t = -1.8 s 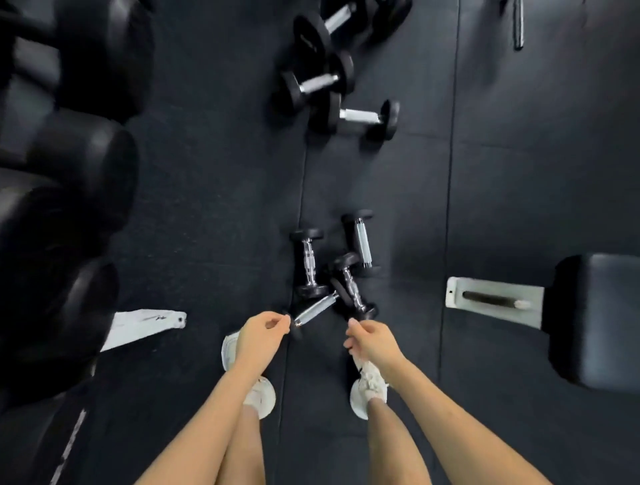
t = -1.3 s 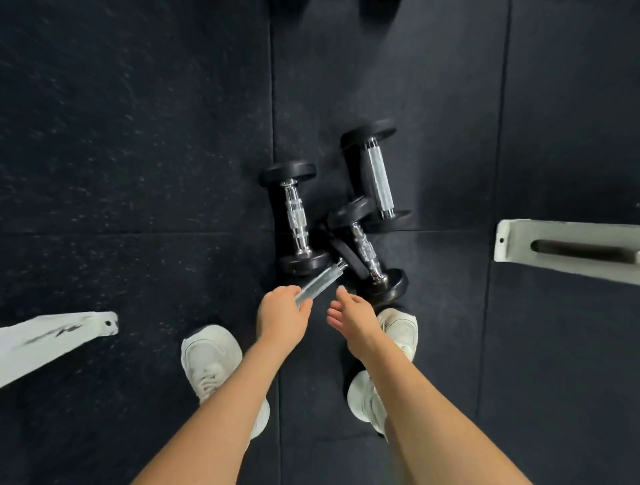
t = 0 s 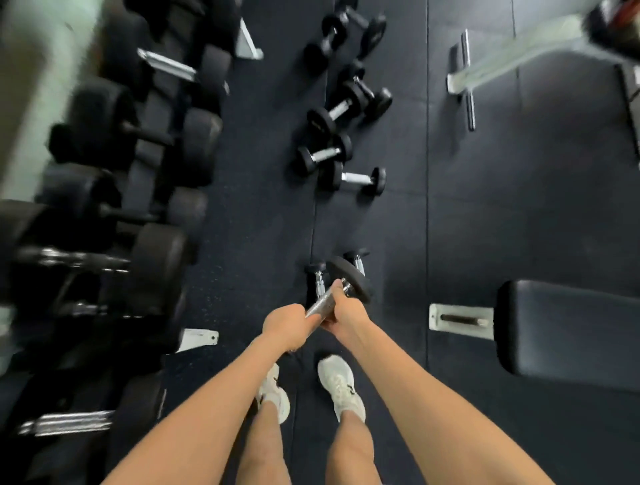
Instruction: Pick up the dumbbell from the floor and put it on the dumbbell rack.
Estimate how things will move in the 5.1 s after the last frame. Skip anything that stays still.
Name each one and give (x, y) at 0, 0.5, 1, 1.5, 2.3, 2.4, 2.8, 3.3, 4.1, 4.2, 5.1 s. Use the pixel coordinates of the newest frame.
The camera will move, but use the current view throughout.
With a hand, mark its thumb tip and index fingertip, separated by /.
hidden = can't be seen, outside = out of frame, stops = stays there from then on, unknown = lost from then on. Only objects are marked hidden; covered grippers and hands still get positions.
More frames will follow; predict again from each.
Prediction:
black dumbbell with straight chrome handle: (320, 308) (140, 323) outside outside outside outside outside stops
left hand: (318, 312)/(302, 327) (132, 316)/(136, 364) outside outside outside outside outside outside (313, 268)/(319, 279) (317, 266)/(321, 277) (311, 273)/(316, 283)
right hand: (332, 280)/(324, 296) (96, 282)/(115, 286) outside outside outside outside outside outside (352, 297)/(354, 302) (345, 292)/(347, 296) (308, 295)/(316, 295)

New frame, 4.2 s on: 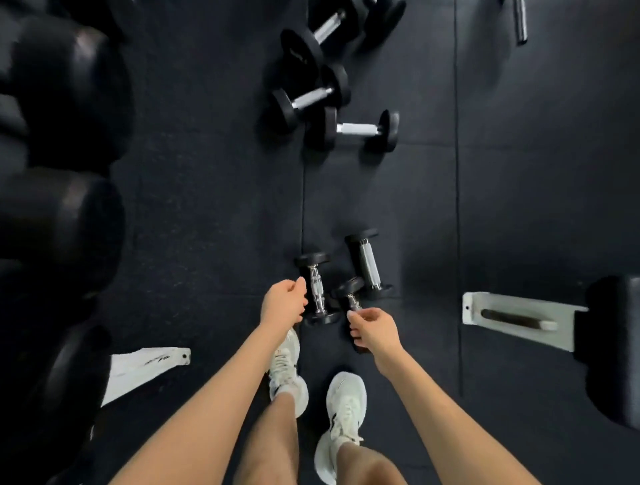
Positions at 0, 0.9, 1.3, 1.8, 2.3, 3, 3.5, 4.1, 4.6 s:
small black dumbbell with contoured chrome handle: (317, 288) (306, 292) (293, 310) hidden hidden hidden hidden hidden hidden
left hand: (300, 278)/(307, 295) (302, 269)/(311, 281) (280, 274)/(292, 285) unknown
right hand: (347, 314)/(351, 319) (301, 300)/(312, 297) (287, 325)/(304, 331) unknown

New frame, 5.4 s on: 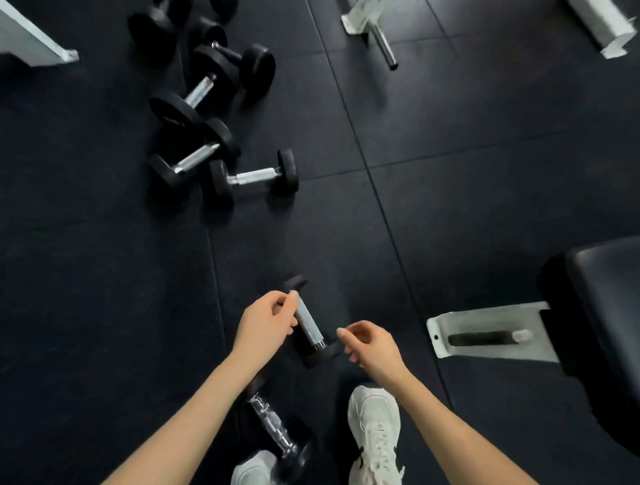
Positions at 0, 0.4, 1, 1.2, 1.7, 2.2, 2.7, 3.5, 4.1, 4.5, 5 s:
black dumbbell with straight chrome handle: (309, 322) (305, 320) (299, 335) (273, 362) hidden hidden hidden hidden hidden hidden hidden
left hand: (294, 290)/(299, 305) (292, 290)/(303, 308) (293, 316)/(279, 315) (269, 322)/(237, 312) unknown
right hand: (335, 330)/(341, 340) (303, 327)/(310, 328) (291, 350)/(310, 367) (256, 398)/(292, 419) unknown

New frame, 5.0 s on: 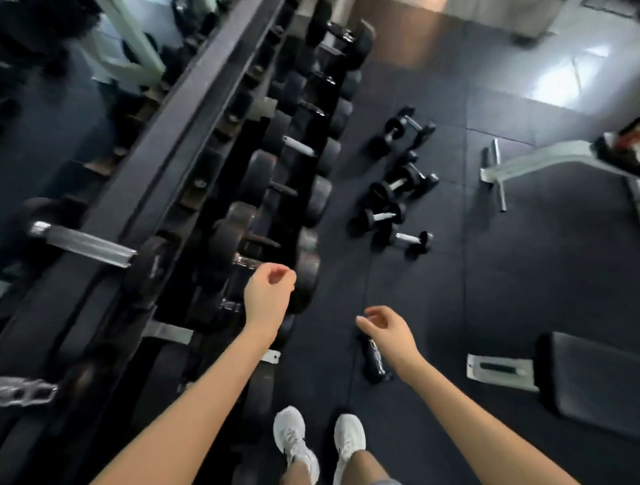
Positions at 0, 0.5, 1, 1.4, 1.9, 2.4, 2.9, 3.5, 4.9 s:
small black dumbbell with contoured chrome handle: (376, 357) (376, 357) (376, 357) (376, 358) (392, 347) (431, 265) (364, 160) (222, 130) (149, 115)
left hand: (293, 275)/(295, 275) (428, 325)/(428, 338) (383, 336)/(381, 351) (380, 342)/(369, 350) (396, 332)/(389, 338) (432, 243)/(427, 250) (356, 133)/(347, 148) (204, 109)/(209, 126) (193, 89)/(182, 104)
right hand: (355, 318)/(362, 315) (436, 377)/(436, 386) (386, 360)/(392, 361) (372, 362)/(376, 364) (388, 353)/(396, 346) (423, 278)/(430, 275) (362, 179)/(370, 171) (226, 149)/(235, 142) (254, 117)/(262, 122)

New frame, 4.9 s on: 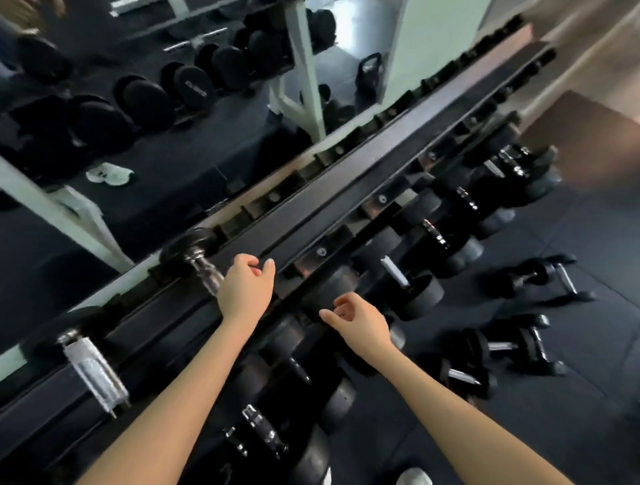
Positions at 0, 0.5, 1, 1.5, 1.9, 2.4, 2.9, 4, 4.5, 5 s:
thick-headed black dumbbell with chrome handle: (482, 428) (482, 428) (482, 428) (482, 428) (482, 429) (492, 428) (591, 436) (439, 309) (328, 233) (305, 211)
left hand: (268, 256)/(254, 258) (548, 364)/(527, 364) (555, 399)/(547, 401) (507, 420)/(499, 411) (484, 431)/(476, 419) (491, 433)/(484, 420) (581, 445)/(575, 431) (450, 320)/(429, 308) (340, 235)/(321, 242) (317, 221)/(301, 221)
right hand: (320, 308)/(333, 303) (563, 449)/(564, 454) (570, 452)/(561, 460) (508, 432)/(493, 436) (487, 426)/(476, 421) (499, 421)/(494, 422) (591, 419)/(586, 424) (415, 285)/(415, 279) (308, 225)/(311, 217) (287, 210)/(288, 203)

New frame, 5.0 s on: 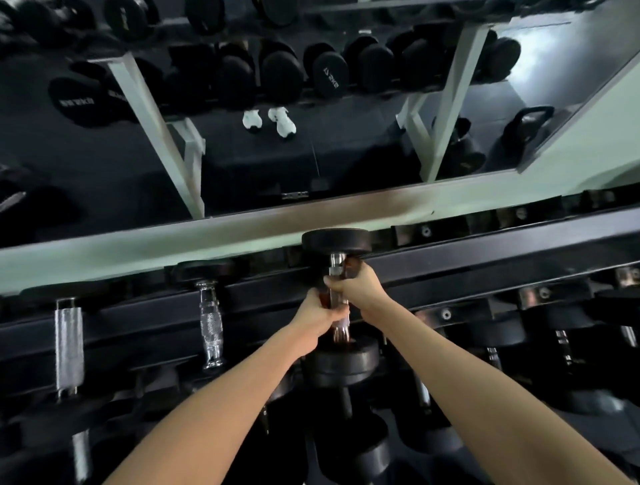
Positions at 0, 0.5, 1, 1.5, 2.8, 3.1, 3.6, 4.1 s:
left hand: (348, 310)/(334, 297) (343, 310)/(324, 296) (436, 387)/(429, 370) outside outside outside outside outside
right hand: (324, 281)/(331, 269) (333, 289)/(354, 271) (450, 468)/(470, 457) outside outside outside outside outside

